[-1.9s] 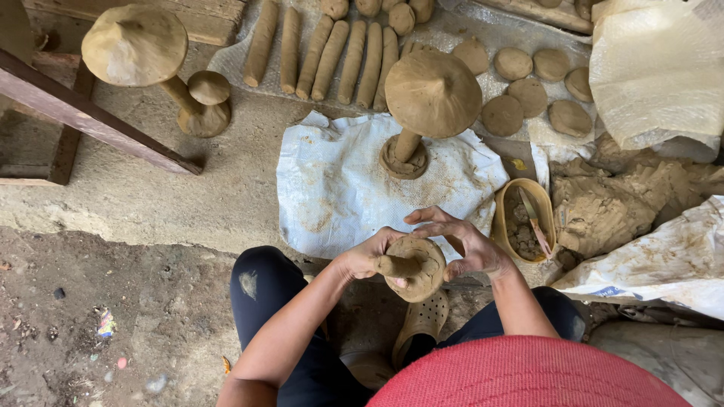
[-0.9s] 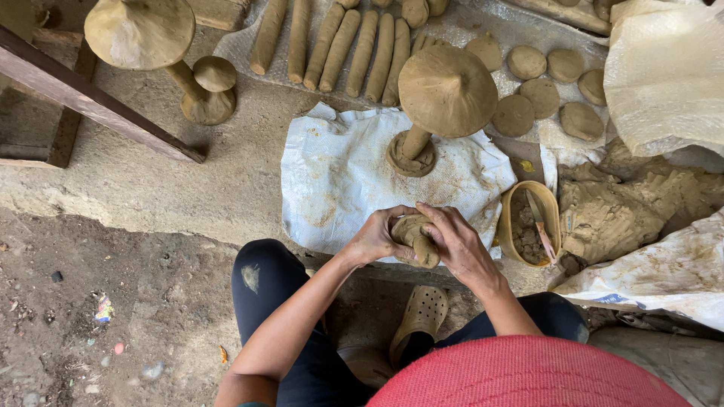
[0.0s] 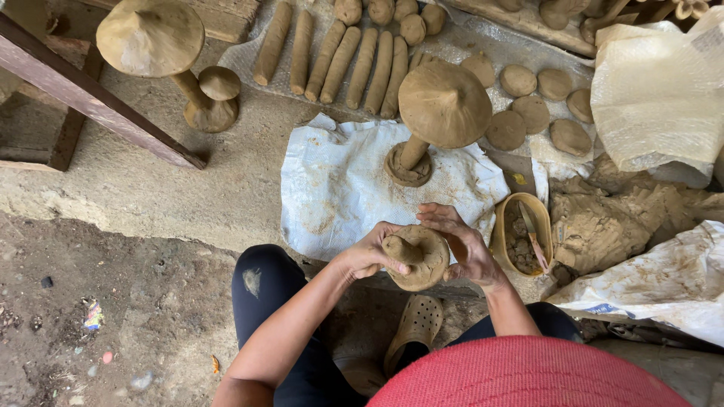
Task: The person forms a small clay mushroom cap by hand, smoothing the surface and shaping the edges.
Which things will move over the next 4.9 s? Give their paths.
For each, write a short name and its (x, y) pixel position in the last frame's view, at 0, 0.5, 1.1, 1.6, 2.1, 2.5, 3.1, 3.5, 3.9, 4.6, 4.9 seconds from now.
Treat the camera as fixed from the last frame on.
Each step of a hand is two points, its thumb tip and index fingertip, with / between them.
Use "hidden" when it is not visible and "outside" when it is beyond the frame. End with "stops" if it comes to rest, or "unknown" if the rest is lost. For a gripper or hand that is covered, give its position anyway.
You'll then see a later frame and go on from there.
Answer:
small clay mushroom: (415, 256) (409, 233) (420, 226) (423, 224) (416, 232) (408, 224) (414, 223) (419, 226) (429, 240) (428, 244) (431, 255)
left hand: (406, 271)/(423, 243) (406, 248)/(411, 218) (425, 244)/(412, 212) (428, 246)/(417, 212) (423, 254)/(418, 215) (414, 236)/(406, 209) (422, 237)/(411, 208) (428, 245)/(419, 212) (429, 264)/(431, 232) (429, 270)/(434, 238) (429, 283)/(434, 251)
right hand: (450, 278)/(427, 229) (441, 248)/(445, 236) (431, 222)/(437, 202) (432, 219)/(438, 201) (443, 257)/(424, 215) (415, 242)/(419, 218) (424, 235)/(424, 215) (439, 249)/(438, 216) (437, 242)/(438, 218) (442, 234)/(438, 217) (433, 253)/(426, 218)

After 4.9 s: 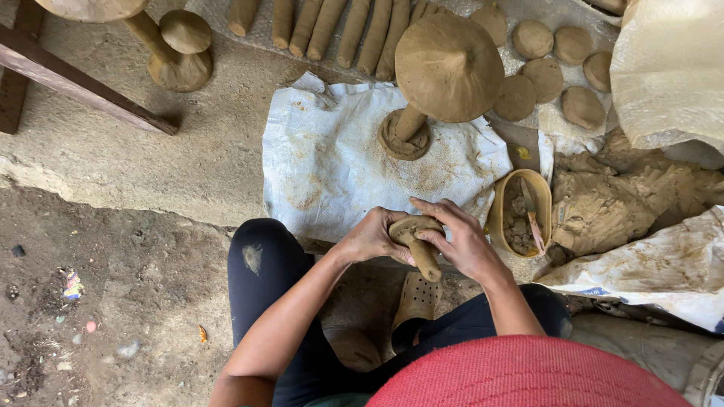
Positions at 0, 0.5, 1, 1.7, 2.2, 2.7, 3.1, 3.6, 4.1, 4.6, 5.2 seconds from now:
small clay mushroom: (417, 237) (419, 247) (418, 245) (416, 229) (416, 226) (415, 223) (413, 224) (412, 223) (409, 219) (420, 205) (418, 201)
left hand: (414, 266)/(420, 232) (410, 276)/(422, 243) (414, 273)/(425, 241) (419, 259)/(422, 214) (422, 253)/(423, 216) (420, 252)/(422, 209) (418, 256)/(423, 210) (417, 251)/(420, 203) (415, 240)/(412, 196) (419, 223)/(420, 188) (427, 219)/(417, 183)
right hand: (420, 236)/(414, 199) (415, 251)/(406, 217) (424, 227)/(413, 213) (432, 219)/(428, 188) (429, 224)/(428, 188) (440, 215)/(435, 197) (442, 227)/(425, 223) (459, 228)/(422, 224) (462, 243)/(435, 232) (599, 296)/(604, 290) (544, 307)/(552, 306)

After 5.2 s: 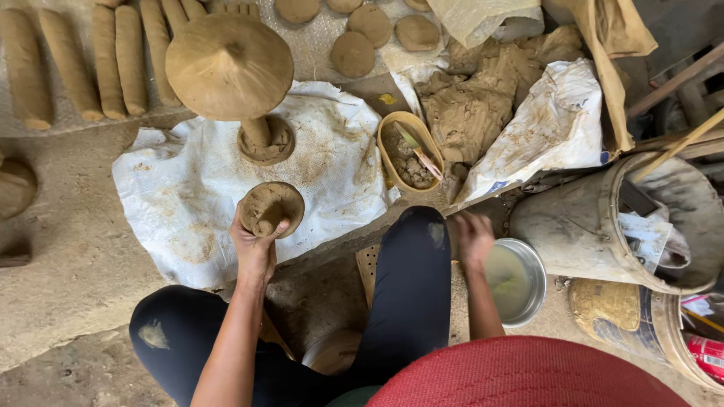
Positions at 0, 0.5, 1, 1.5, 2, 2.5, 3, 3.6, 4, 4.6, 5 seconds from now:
small clay mushroom: (271, 210) (261, 216) (263, 223) (260, 230) (274, 233) (275, 233) (267, 231) (254, 234) (253, 227) (255, 215) (254, 237)
left hand: (288, 223)/(263, 194) (279, 226)/(254, 197) (282, 232)/(256, 201) (282, 242)/(247, 207) (288, 251)/(256, 213) (295, 253)/(267, 211) (285, 247)/(263, 210) (273, 243)/(239, 211) (252, 247)/(181, 208) (268, 232)/(258, 211) (280, 236)/(268, 224)
right hand: (461, 219)/(467, 213) (409, 152)/(407, 144) (381, 136)/(383, 133) (394, 121)/(396, 125) (288, 223)/(283, 196) (287, 213)/(273, 200) (291, 236)/(283, 221) (294, 223)/(291, 211) (278, 238)/(262, 224) (283, 208)/(274, 194) (250, 268)/(237, 234)

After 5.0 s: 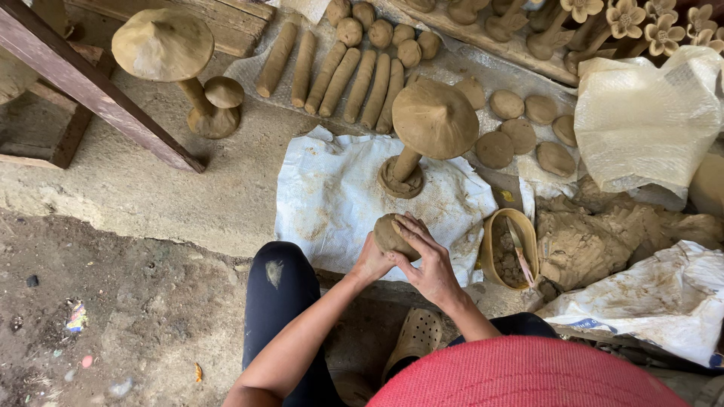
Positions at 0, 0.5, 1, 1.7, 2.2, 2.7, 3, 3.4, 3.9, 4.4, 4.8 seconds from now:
small clay mushroom: (397, 236) (395, 240) (412, 254) (402, 246) (402, 243) (407, 252) (401, 243) (399, 246) (397, 243) (418, 248) (416, 242)
left hand: (409, 250)/(402, 236) (409, 246)/(402, 235) (411, 268)/(410, 259) (419, 261)/(416, 236) (414, 255)/(411, 243) (423, 269)/(418, 240) (413, 253)/(407, 245) (413, 257)/(408, 242) (412, 256)/(405, 242) (422, 253)/(426, 245) (418, 241)/(428, 246)
right hand: (390, 255)/(398, 226) (397, 247)/(397, 232) (421, 254)/(414, 246) (411, 262)/(405, 237) (403, 263)/(405, 237) (417, 254)/(410, 244) (402, 265)/(411, 232) (404, 257)/(406, 236) (399, 256)/(405, 240) (434, 227)/(421, 227) (431, 226)/(426, 221)

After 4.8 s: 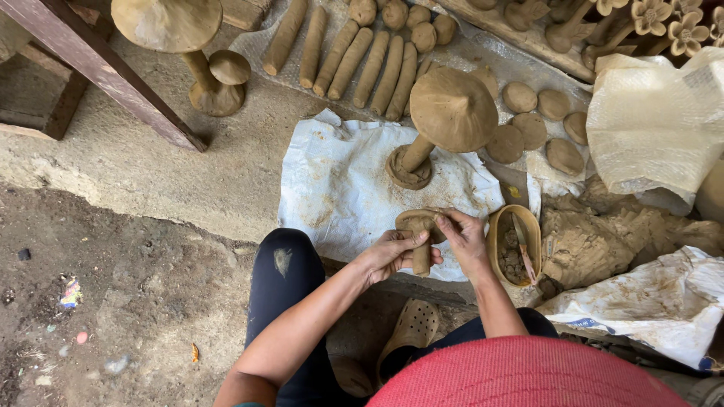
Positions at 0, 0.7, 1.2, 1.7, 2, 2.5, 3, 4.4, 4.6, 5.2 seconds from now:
small clay mushroom: (421, 233) (421, 234) (420, 233) (417, 223) (419, 227) (417, 229) (408, 231) (405, 245) stops
left hand: (423, 232)/(433, 238) (424, 235)/(434, 241) (422, 236)/(431, 239) (414, 224)/(428, 231) (414, 225)/(430, 234) (418, 232)/(426, 234) (420, 248)/(412, 227) (416, 257)/(415, 238) (416, 254)/(416, 229) (424, 264)/(425, 242)
right hand: (436, 218)/(432, 212) (432, 222)/(431, 218) (429, 230)/(428, 218) (433, 227)/(428, 207) (433, 216)/(427, 214) (427, 233)/(420, 209) (404, 259)/(412, 221) (409, 261)/(415, 228) (405, 261)/(414, 227) (420, 246)/(417, 233)

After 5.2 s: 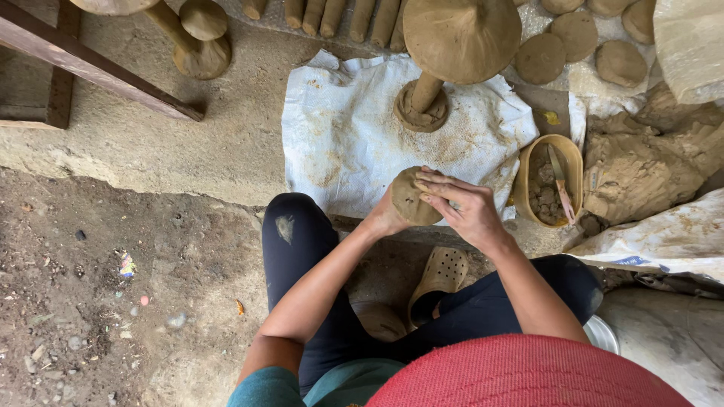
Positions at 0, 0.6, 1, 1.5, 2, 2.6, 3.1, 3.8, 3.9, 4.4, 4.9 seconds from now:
small clay mushroom: (417, 197) (411, 190) (411, 191) (406, 190) (417, 202) (418, 201) (417, 205) (406, 189) (397, 179) (400, 186) (406, 191)
left hand: (440, 215)/(440, 189) (427, 201)/(423, 189) (422, 195)/(418, 190) (418, 194)/(415, 191) (429, 214)/(420, 202) (431, 215)/(424, 204) (429, 218)/(423, 205) (418, 195)/(416, 187) (408, 187)/(406, 176) (406, 187)/(405, 178) (420, 202)/(413, 194)
right hand: (430, 197)/(425, 183) (417, 197)/(414, 177) (408, 197)/(423, 165) (413, 192)/(414, 173) (421, 226)/(414, 214) (420, 225)/(416, 211) (423, 225)/(414, 215) (416, 238)/(421, 220) (422, 257)/(425, 240) (425, 210)/(424, 198) (401, 216)/(411, 178)

